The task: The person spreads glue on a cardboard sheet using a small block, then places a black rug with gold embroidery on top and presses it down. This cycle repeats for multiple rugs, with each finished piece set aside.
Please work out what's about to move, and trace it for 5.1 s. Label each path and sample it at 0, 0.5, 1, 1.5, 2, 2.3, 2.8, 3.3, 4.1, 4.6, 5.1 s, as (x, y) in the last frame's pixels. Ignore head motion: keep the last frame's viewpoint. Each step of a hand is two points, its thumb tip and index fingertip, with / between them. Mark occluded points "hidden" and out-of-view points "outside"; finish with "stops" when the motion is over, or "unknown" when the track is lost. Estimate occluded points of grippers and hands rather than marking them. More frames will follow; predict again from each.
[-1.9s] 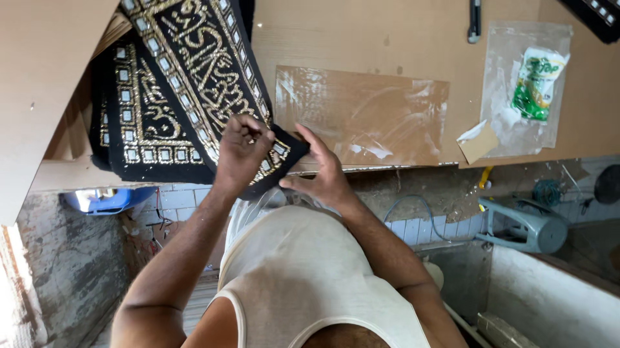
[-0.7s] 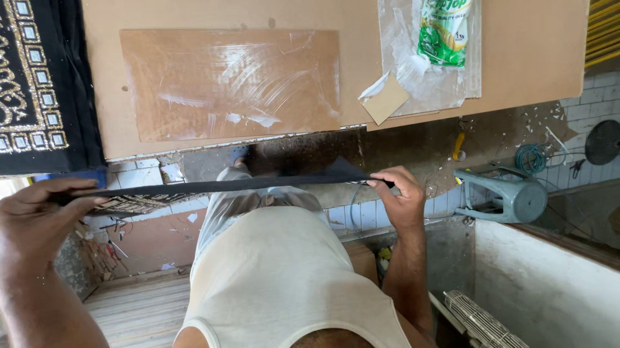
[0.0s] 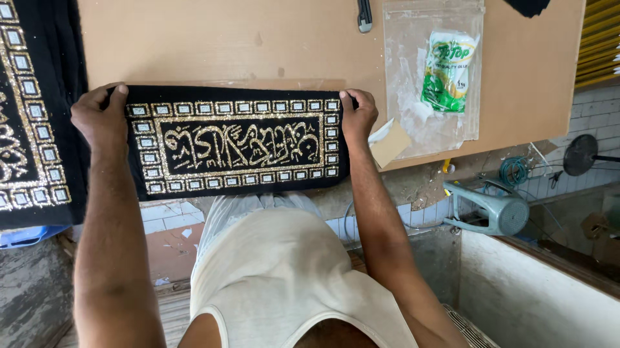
black rug with gold embroidery: (237, 143) (234, 137) (230, 141) (236, 136) (235, 138) (237, 138) (221, 122) (203, 103) (199, 105) (203, 107) (236, 99)
left hand: (122, 85)/(117, 85) (118, 81)/(113, 76) (105, 85)/(101, 89) (105, 85)/(104, 90) (112, 95)/(114, 100) (109, 90)/(120, 104) (94, 112)/(94, 119) (40, 79)/(68, 68) (6, 92)/(45, 83) outside/(42, 67) (29, 59)/(72, 58)
right hand: (344, 91)/(347, 90) (346, 88)/(347, 85) (350, 91)/(353, 92) (353, 92)/(355, 94) (352, 92)/(355, 93) (352, 95)/(353, 99) (350, 109)/(348, 109) (365, 78)/(350, 81) (373, 79)/(362, 80) (368, 85)/(353, 85) (368, 85)/(352, 83)

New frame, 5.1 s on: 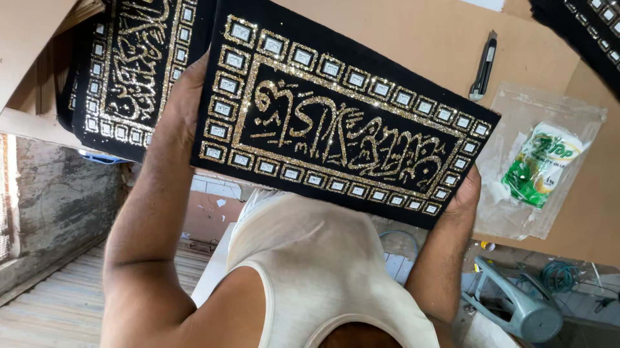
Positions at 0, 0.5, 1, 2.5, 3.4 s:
black rug with gold embroidery: (344, 126) (336, 119) (335, 118) (338, 124) outside
left hand: (212, 48)/(236, 52) (243, 73)/(234, 63) (290, 111)/(266, 70) (250, 113)/(240, 110) (299, 173)/(259, 127)
right hand: (464, 153)/(449, 145) (439, 147)/(450, 142) (384, 149)/(433, 136) (436, 162)/(435, 161) outside

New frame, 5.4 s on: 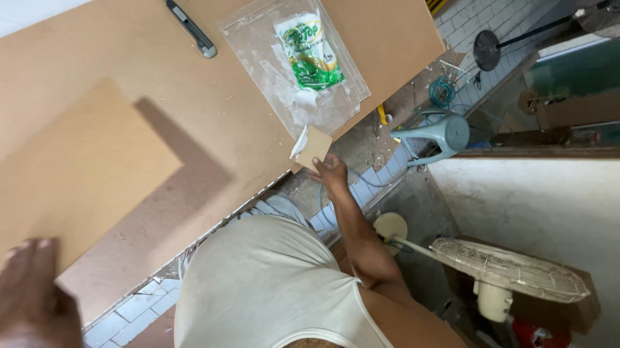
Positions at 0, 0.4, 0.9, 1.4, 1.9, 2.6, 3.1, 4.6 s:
rectangular cardboard sheet: (73, 179) (165, 191) (163, 193) (186, 196) (182, 201) (174, 213) (132, 213) (131, 203)
small square glue spreader block: (312, 147) (328, 102) (301, 114) (269, 186) (168, 297) (182, 286) (225, 251) (176, 281)
left hand: (80, 257)/(85, 229) (213, 217)/(206, 202) (209, 226)/(180, 207) (135, 244)/(121, 222) (119, 247)/(99, 219) (118, 259)/(95, 235) (140, 268)/(129, 278) (134, 255)/(102, 224)
right hand: (314, 156)/(321, 152) (340, 117)/(338, 109) (315, 128)/(307, 118) (276, 193)/(272, 185) (188, 291)/(173, 283) (194, 284)/(192, 275) (237, 251)/(237, 241) (197, 278)/(195, 271)

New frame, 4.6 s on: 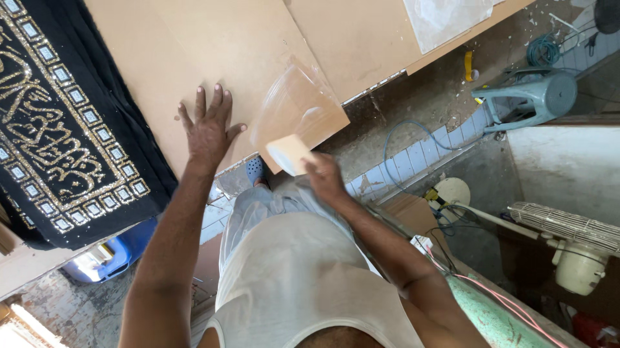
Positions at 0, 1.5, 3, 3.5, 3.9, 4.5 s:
rectangular cardboard sheet: (257, 72) (290, 98) (295, 95) (242, 92) (248, 91) (242, 86)
small square glue spreader block: (291, 155) (378, 81) (287, 169) (334, 137) (274, 187) (257, 155)
left hand: (250, 129)/(231, 88) (227, 145)/(199, 96) (220, 135)/(200, 98) (245, 158)/(234, 167) (229, 142)/(207, 106) (204, 131)/(206, 107)
right hand: (307, 159)/(304, 154) (374, 101)/(376, 95) (294, 175)/(291, 170) (338, 145)/(335, 137) (287, 187)/(278, 175) (270, 160)/(265, 149)

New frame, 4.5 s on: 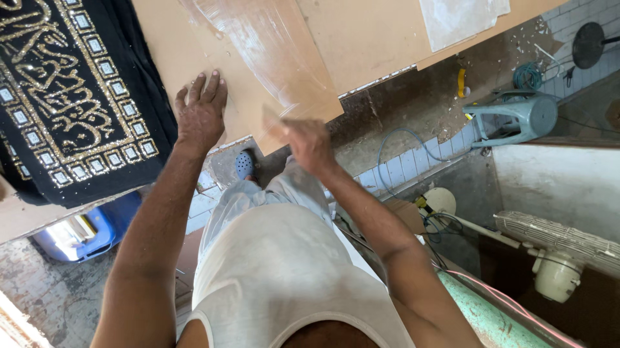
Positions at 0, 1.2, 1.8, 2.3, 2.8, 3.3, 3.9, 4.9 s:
black rug with gold embroidery: (60, 92) (60, 92) (60, 92) (60, 92) (60, 92) (60, 92) (39, 93) (37, 82)
rectangular cardboard sheet: (262, 60) (305, 61) (301, 61) (295, 62) (295, 55) (288, 56) stops
small square glue spreader block: (275, 124) (392, 64) (376, 28) (309, 113) (389, 41) (420, 37) stops
left hand: (221, 98)/(226, 74) (267, 135)/(229, 108) (260, 143)/(234, 121) (259, 143)/(229, 123) (254, 140)/(224, 119) (174, 147)/(154, 149) (117, 148)/(117, 153) (146, 160)/(136, 153)
right hand: (286, 132)/(282, 121) (404, 69)/(403, 63) (375, 50)/(376, 47) (322, 119)/(319, 115) (396, 41)/(395, 37) (432, 41)/(423, 44) (382, 67)/(383, 59) (207, 140)/(206, 132)

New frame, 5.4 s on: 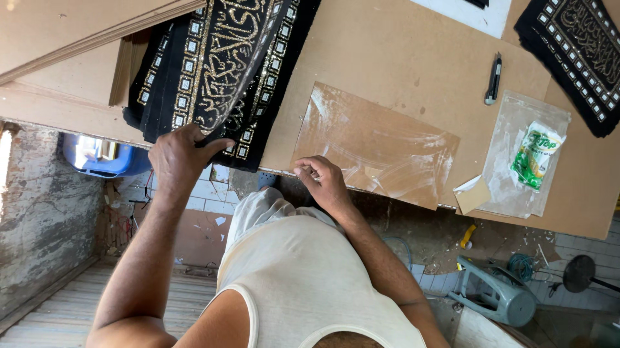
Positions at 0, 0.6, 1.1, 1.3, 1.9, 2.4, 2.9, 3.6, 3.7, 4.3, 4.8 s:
black rug with gold embroidery: (231, 63) (359, 161) (455, 225) (441, 234) (408, 157) (402, 143) (404, 141) (398, 142) (396, 144) (404, 145) (468, 103)
left hand: (226, 143)/(201, 147) (346, 161)/(374, 145) (331, 182)/(335, 173) (308, 200)/(304, 190) (322, 87)/(318, 85) (318, 83)/(317, 77) (313, 80)/(310, 78) (310, 80)/(304, 80) (305, 81)/(299, 80) (304, 116)/(299, 113) (319, 72)/(314, 66)
right hand: (295, 170)/(297, 162) (400, 205)/(397, 196) (491, 251)/(491, 245) (474, 250)/(474, 242) (467, 149)/(467, 149) (462, 142)/(464, 140) (464, 148)/(465, 147) (462, 149)/(462, 151) (462, 149)/(462, 150) (448, 174)/(447, 174) (514, 142)/(508, 141)

